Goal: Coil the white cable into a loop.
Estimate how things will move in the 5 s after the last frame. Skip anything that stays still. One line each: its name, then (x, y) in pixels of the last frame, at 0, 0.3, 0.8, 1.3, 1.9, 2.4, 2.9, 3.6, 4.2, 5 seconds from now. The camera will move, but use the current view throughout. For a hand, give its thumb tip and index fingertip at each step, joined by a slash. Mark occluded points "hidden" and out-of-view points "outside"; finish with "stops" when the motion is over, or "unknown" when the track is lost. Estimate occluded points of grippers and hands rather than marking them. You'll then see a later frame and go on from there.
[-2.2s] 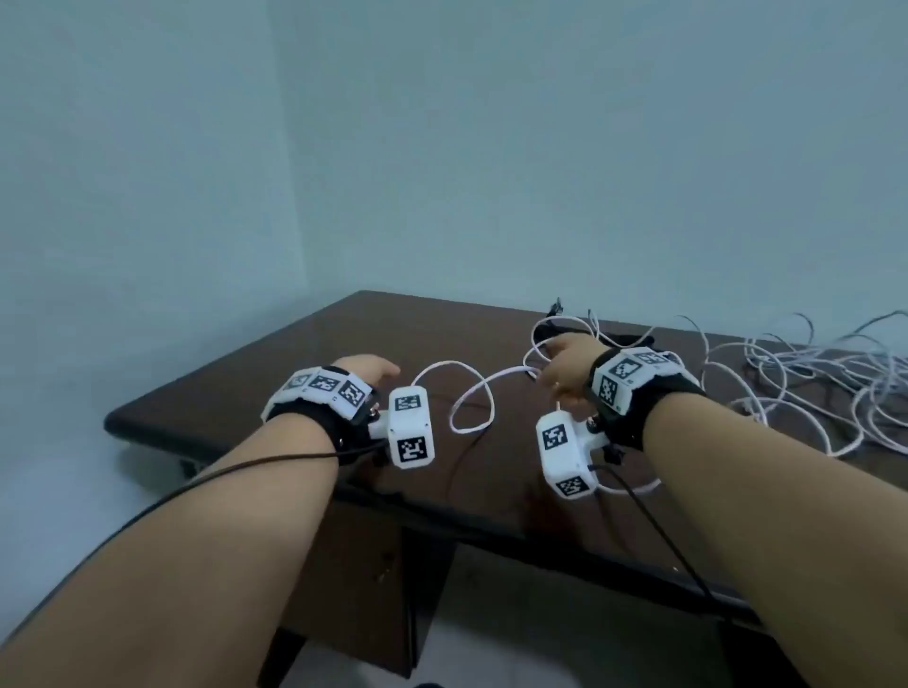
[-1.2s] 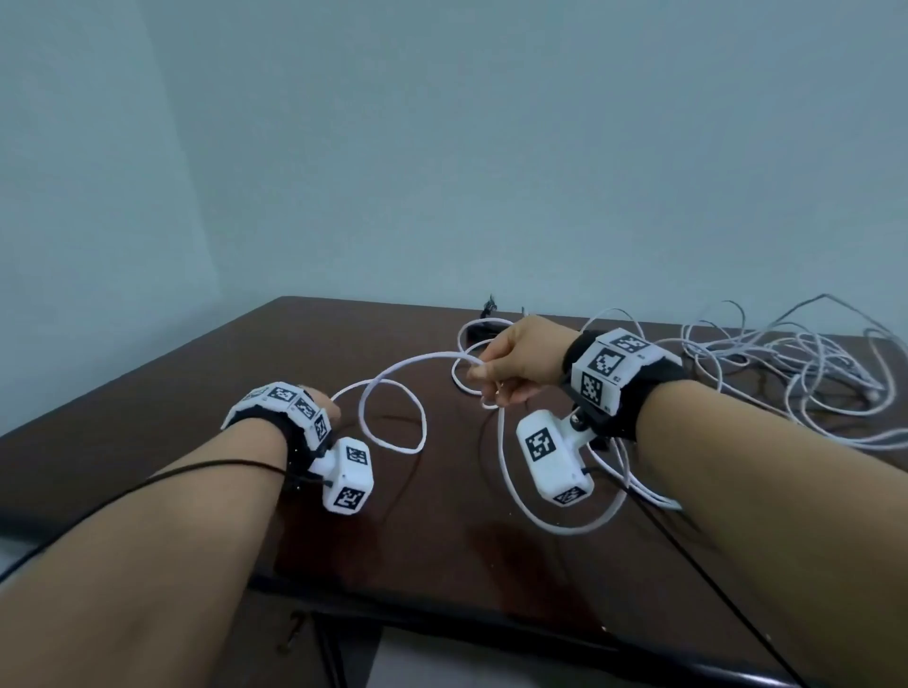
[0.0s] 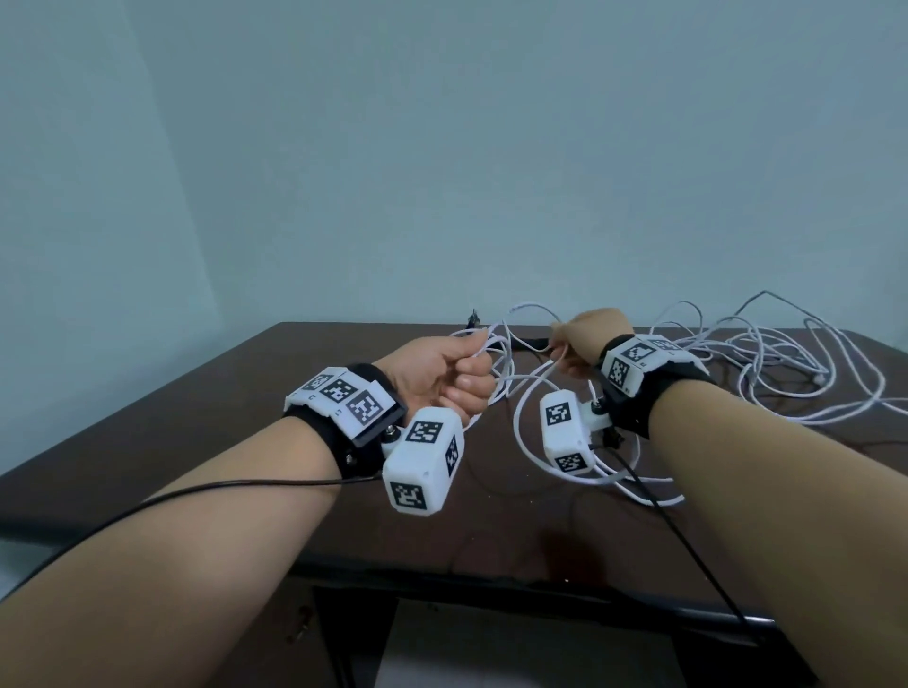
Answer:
white cable: (508, 366) (507, 374) (498, 366) (488, 370) (479, 379) (497, 356) (492, 357) (470, 362) (498, 370) (517, 362)
left hand: (490, 329)/(460, 366) (486, 305)/(459, 337) (461, 304)/(460, 330) (412, 326)/(411, 331) (439, 311)/(462, 337) (457, 303)/(447, 336) (447, 301)/(450, 334) (399, 301)/(410, 330) (467, 301)/(486, 331) (481, 295)/(484, 331)
right hand: (553, 339)/(550, 347) (497, 343)/(485, 318) (521, 304)/(507, 345) (468, 301)/(495, 318) (448, 363)/(446, 374) (501, 291)/(515, 310) (509, 302)/(517, 341) (552, 412)/(524, 419) (474, 316)/(487, 323) (520, 273)/(525, 317)

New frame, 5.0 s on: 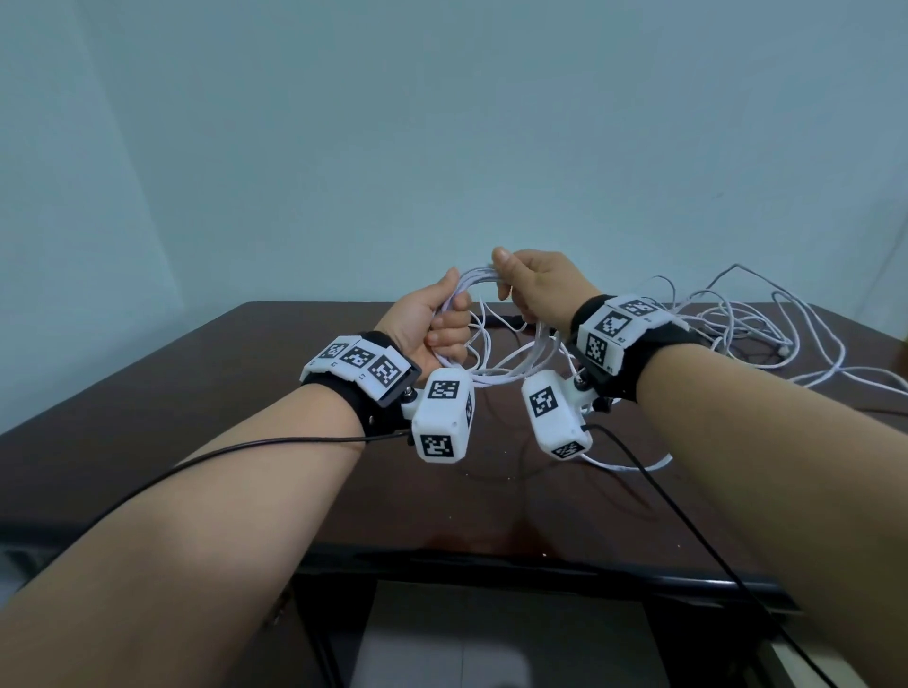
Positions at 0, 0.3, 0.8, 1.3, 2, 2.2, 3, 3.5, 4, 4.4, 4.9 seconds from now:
white cable: (494, 338) (491, 329) (471, 316) (436, 310) (476, 346) (486, 339) (481, 321) (454, 294) (438, 310) (458, 340) (488, 333)
left hand: (455, 268)/(459, 305) (446, 267)/(437, 305) (411, 263)/(403, 302) (345, 250)/(366, 284) (443, 273)/(464, 300) (450, 265)/(454, 304) (427, 254)/(425, 298) (355, 240)/(379, 274) (363, 243)/(393, 278) (429, 249)/(462, 292) (454, 255)/(469, 298)
right hand: (495, 243)/(501, 291) (507, 251)/(511, 308) (505, 289)/(507, 334) (547, 334)/(530, 343) (437, 305)/(459, 282) (448, 296)/(467, 266) (493, 252)/(494, 288) (506, 371)/(503, 356) (489, 327)/(481, 333) (449, 330)/(458, 319) (455, 285)/(462, 275)

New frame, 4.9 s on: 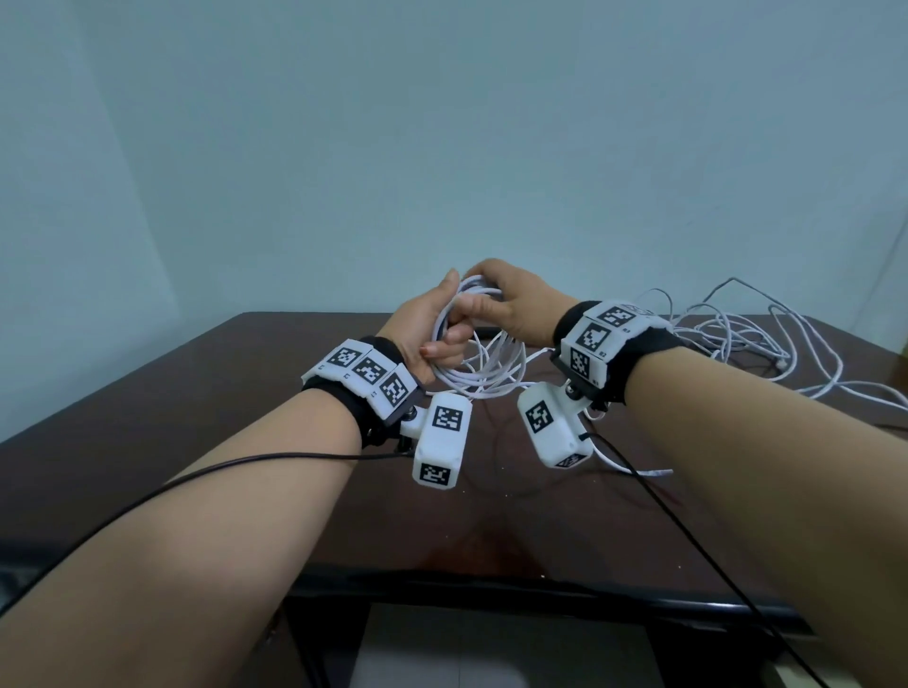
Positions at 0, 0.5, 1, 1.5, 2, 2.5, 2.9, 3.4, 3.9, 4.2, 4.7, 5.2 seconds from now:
white cable: (485, 348) (483, 361) (474, 329) (443, 320) (414, 309) (373, 303) (395, 303) (418, 346) (439, 324) (434, 318) (425, 301) (406, 274)
left hand: (451, 269)/(467, 313) (463, 271)/(445, 319) (422, 260)/(421, 311) (382, 267)/(386, 303) (347, 270)/(359, 305) (309, 274)/(325, 307) (357, 249)/(377, 271) (400, 283)/(418, 299) (411, 250)/(407, 307) (414, 266)/(405, 304) (368, 245)/(388, 283) (328, 225)/(358, 262)
right hand: (452, 299)/(459, 289) (463, 275)/(475, 307) (476, 305)/(494, 311) (493, 361)/(504, 352) (551, 304)/(538, 305) (469, 288)/(465, 299) (437, 332)/(445, 336) (413, 344)/(406, 301) (416, 283)/(429, 263) (440, 314)/(453, 294) (446, 313)/(479, 269) (497, 399)/(498, 362)

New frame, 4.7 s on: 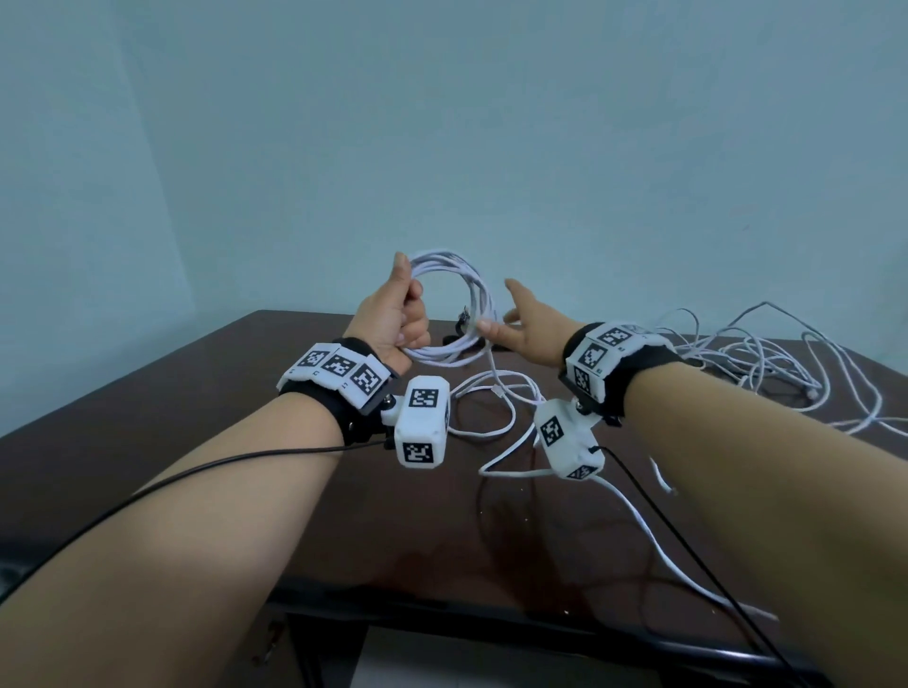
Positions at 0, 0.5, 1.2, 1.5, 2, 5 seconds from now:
white cable: (451, 312) (433, 284) (409, 293) (426, 304) (464, 342) (408, 300)
left hand: (397, 252)/(416, 292) (358, 230)/(387, 269) (377, 241)/(387, 277) (418, 258)/(424, 278) (459, 277)/(460, 317) (348, 257)/(366, 294)
right hand: (472, 326)/(506, 281) (519, 416)/(519, 377) (537, 321)/(510, 324) (464, 321)/(461, 333) (450, 295)/(466, 275) (566, 352)/(591, 317)

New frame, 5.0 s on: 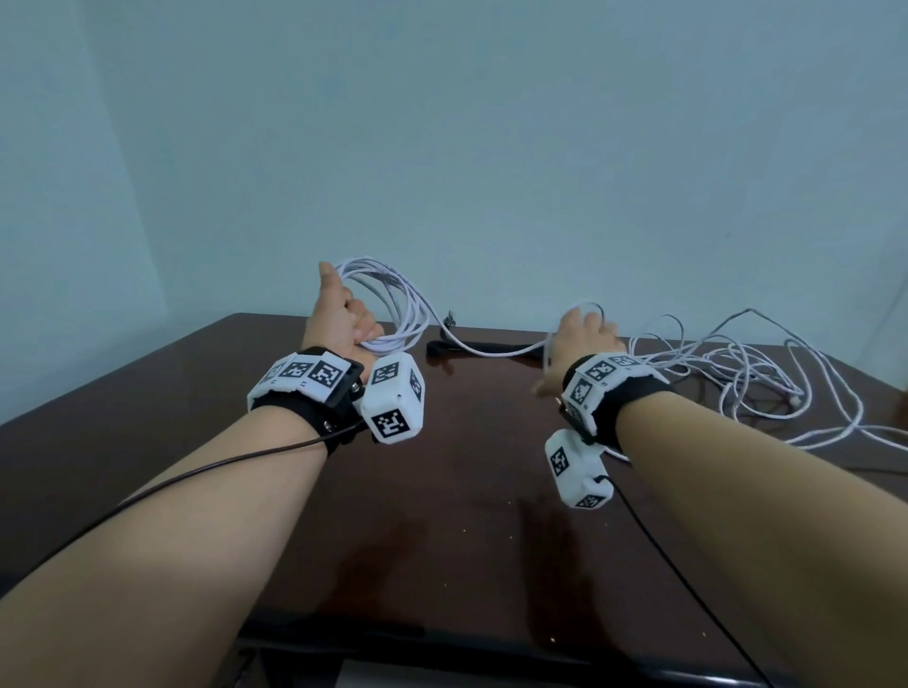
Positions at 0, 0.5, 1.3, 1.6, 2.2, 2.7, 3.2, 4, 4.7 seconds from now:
white cable: (389, 306) (380, 316) (397, 318) (431, 324) (474, 371) (461, 369) (425, 322) (416, 322) (417, 328)
left hand: (324, 261)/(343, 301) (323, 268)/(338, 308) (378, 260)/(382, 305) (437, 280)/(439, 310) (479, 321)/(468, 346) (465, 320)/(453, 342) (378, 274)/(389, 306) (357, 284)/(375, 320) (367, 292)/(384, 328)
right hand: (552, 360)/(578, 325) (573, 353)/(605, 337) (461, 370)/(464, 377) (430, 352)/(445, 362) (476, 360)/(479, 343) (465, 360)/(480, 323) (575, 422)/(566, 387) (551, 400)/(573, 405) (551, 364)/(562, 380)

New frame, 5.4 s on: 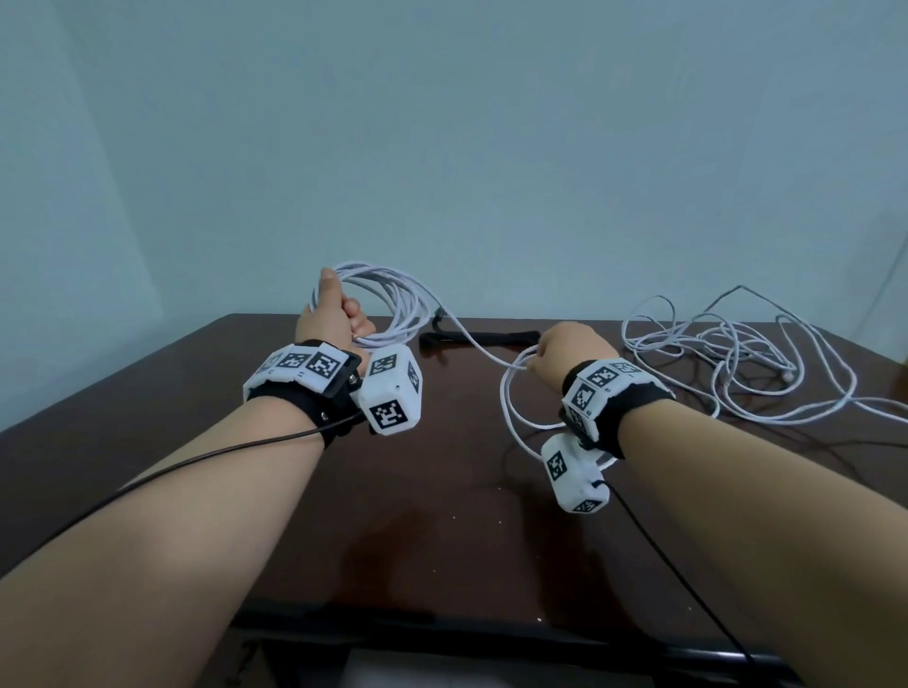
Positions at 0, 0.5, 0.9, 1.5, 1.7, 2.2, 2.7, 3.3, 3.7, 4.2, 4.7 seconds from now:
white cable: (389, 306) (393, 318) (430, 334) (473, 367) (468, 363) (478, 352) (451, 329) (426, 337) (409, 342) (410, 357) (427, 336)
left hand: (328, 268)/(345, 304) (345, 281)/(364, 315) (415, 283)/(420, 319) (469, 295)/(462, 341) (490, 336)/(475, 343) (479, 316)/(469, 331) (426, 279)/(416, 306) (390, 291)/(392, 324) (356, 293)/(365, 328) (365, 310)/(375, 342) (388, 293)/(394, 327)
right hand: (534, 357)/(546, 370) (547, 319)/(558, 330) (463, 370)/(499, 374) (461, 337)/(479, 310) (476, 343)/(477, 301) (479, 331)/(477, 324) (478, 379)/(479, 344) (575, 339)/(586, 261) (538, 407)/(560, 403) (528, 387)/(532, 422) (481, 374)/(502, 358)

